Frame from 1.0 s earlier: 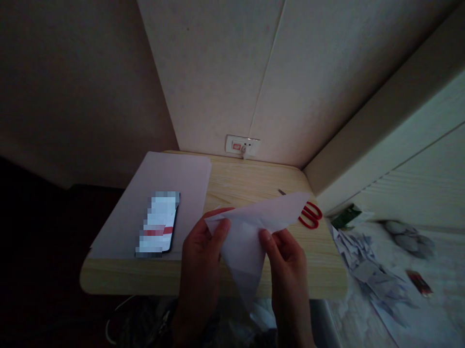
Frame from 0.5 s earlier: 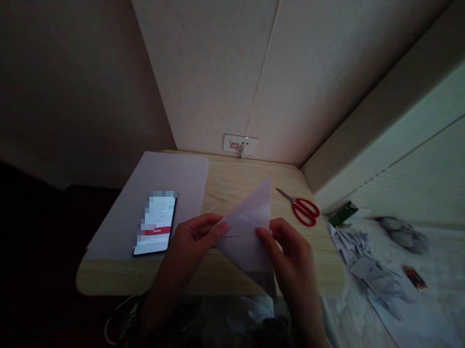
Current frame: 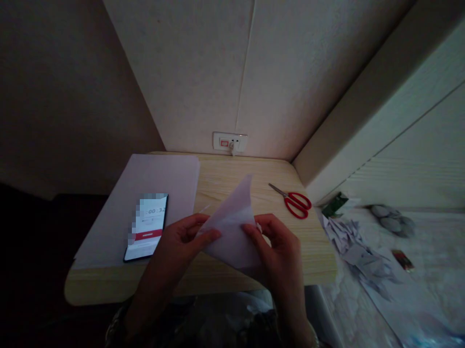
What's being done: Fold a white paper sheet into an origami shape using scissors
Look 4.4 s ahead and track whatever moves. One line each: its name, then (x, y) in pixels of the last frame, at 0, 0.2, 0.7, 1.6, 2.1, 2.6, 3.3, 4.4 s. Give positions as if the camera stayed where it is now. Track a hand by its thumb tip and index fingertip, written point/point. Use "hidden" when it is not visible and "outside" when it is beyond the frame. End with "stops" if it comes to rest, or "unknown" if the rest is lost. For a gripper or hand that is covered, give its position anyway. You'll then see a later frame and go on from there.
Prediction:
folded white paper triangle: (234, 229) (233, 229) (234, 230) (235, 230) (249, 224) (249, 225) (243, 225) (234, 230)
left hand: (226, 227)/(219, 225) (229, 227)/(221, 226) (228, 227)/(219, 221) (229, 225)/(223, 223) (225, 226)/(220, 224) (215, 221)/(218, 222) (222, 228)/(226, 233) (225, 233)/(226, 235)
right hand: (245, 223)/(244, 230) (244, 229)/(244, 228) (255, 222)/(246, 229) (251, 220)/(249, 234) (263, 218)/(257, 225) (266, 218)/(260, 225) (249, 222)/(247, 233) (243, 225)/(243, 238)

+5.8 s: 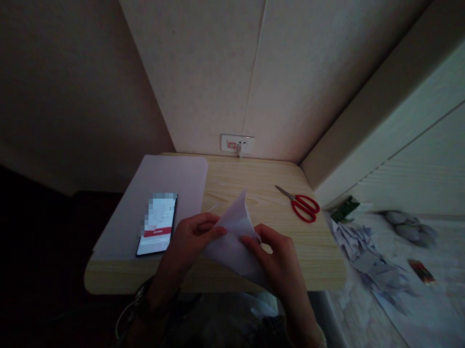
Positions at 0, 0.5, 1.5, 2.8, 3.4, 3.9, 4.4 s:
folded white paper triangle: (232, 240) (228, 242) (222, 243) (254, 245) (240, 227) (232, 219) (232, 226)
left hand: (231, 229)/(225, 228) (226, 224)/(220, 220) (214, 205)/(211, 204) (227, 225)/(227, 214) (220, 220)/(215, 208) (224, 215)/(217, 212) (223, 216)/(216, 213)
right hand: (241, 234)/(246, 250) (241, 235)/(243, 251) (232, 241)/(235, 253) (261, 227)/(254, 231) (253, 225)/(251, 229) (258, 219)/(251, 219) (260, 215)/(260, 222)

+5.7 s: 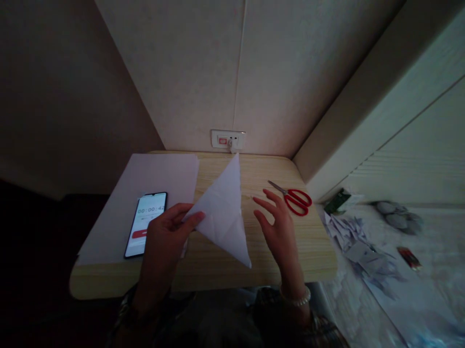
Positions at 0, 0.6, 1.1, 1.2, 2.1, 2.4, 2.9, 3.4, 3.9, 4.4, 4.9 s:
folded white paper triangle: (222, 213) (236, 219) (236, 228) (232, 225) (226, 215) (228, 217) (224, 220) (223, 229) (222, 235) (215, 238) (211, 239)
left hand: (206, 211)/(199, 209) (211, 218)/(207, 221) (196, 207)/(199, 202) (197, 206)/(197, 198) (197, 207)/(201, 208) (203, 210)/(207, 206) (201, 213)/(203, 215) (209, 220)/(205, 223) (214, 228)/(213, 220) (208, 215)/(204, 228) (205, 211)/(200, 222)
right hand: (257, 209)/(254, 198) (245, 216)/(249, 221) (256, 219)/(247, 223) (254, 220)/(243, 224) (238, 217)/(243, 230) (238, 220)/(246, 235) (234, 220)/(235, 229) (231, 226)/(233, 239) (232, 231)/(231, 242) (226, 233)/(230, 249) (222, 232)/(223, 251)

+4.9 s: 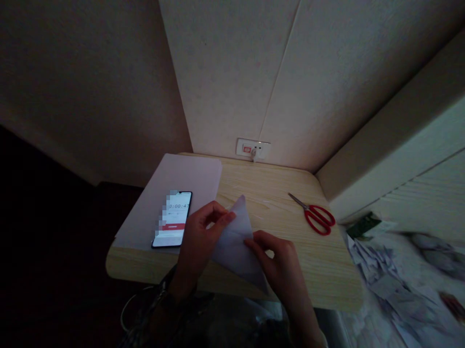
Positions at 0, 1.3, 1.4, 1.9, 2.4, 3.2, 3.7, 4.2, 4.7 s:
folded white paper triangle: (237, 242) (236, 245) (236, 242) (259, 215) (252, 213) (250, 213) (243, 216) (231, 199) (247, 207)
left hand: (234, 214)/(229, 224) (232, 205)/(234, 213) (224, 204)/(230, 211) (230, 211)/(229, 221) (231, 211)/(228, 205) (236, 211)/(226, 192) (233, 212)/(223, 202) (222, 206)/(210, 193) (239, 217)/(231, 205)
right hand: (247, 237)/(246, 255) (243, 238)/(240, 252) (248, 233)/(243, 245) (266, 221)/(263, 231) (277, 219)/(279, 203) (263, 218)/(259, 229) (263, 222)/(257, 228) (251, 228)/(245, 241) (298, 218)/(293, 212)

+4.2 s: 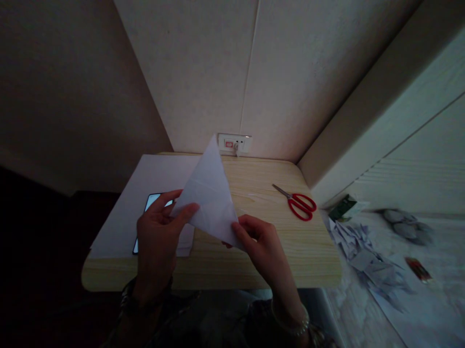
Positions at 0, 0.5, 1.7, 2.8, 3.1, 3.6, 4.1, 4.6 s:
folded white paper triangle: (209, 196) (226, 202) (229, 194) (221, 195) (223, 187) (199, 179) (201, 183) (194, 170)
left hand: (200, 203)/(187, 191) (219, 213)/(212, 202) (229, 222)/(227, 220) (219, 217)/(217, 219) (212, 210)/(206, 215) (203, 199)/(194, 191) (207, 204)/(164, 174) (212, 214)/(196, 180)
right hand: (230, 222)/(226, 237) (275, 208)/(272, 202) (230, 221)/(235, 216) (265, 206)/(258, 206) (259, 208)/(261, 217) (228, 215)/(224, 227) (293, 207)/(291, 199) (294, 212)/(297, 209)

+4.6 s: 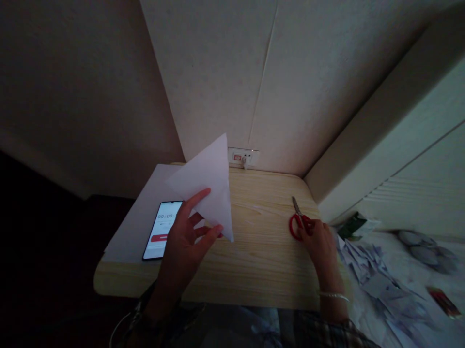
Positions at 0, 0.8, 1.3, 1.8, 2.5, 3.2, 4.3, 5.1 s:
folded white paper triangle: (207, 184) (190, 174) (189, 177) (194, 178) (194, 181) (196, 179) (204, 184) (240, 221)
red-handled scissors: (299, 220) (275, 234) (236, 257) (232, 256) (231, 254) (231, 252) (252, 237) (285, 212)
left hand: (222, 225)/(208, 193) (225, 220)/(194, 180) (225, 220)/(195, 180) (226, 222)/(198, 182) (228, 222)/(198, 182) (223, 215)/(199, 186) (212, 212)/(204, 192) (217, 211)/(222, 207)

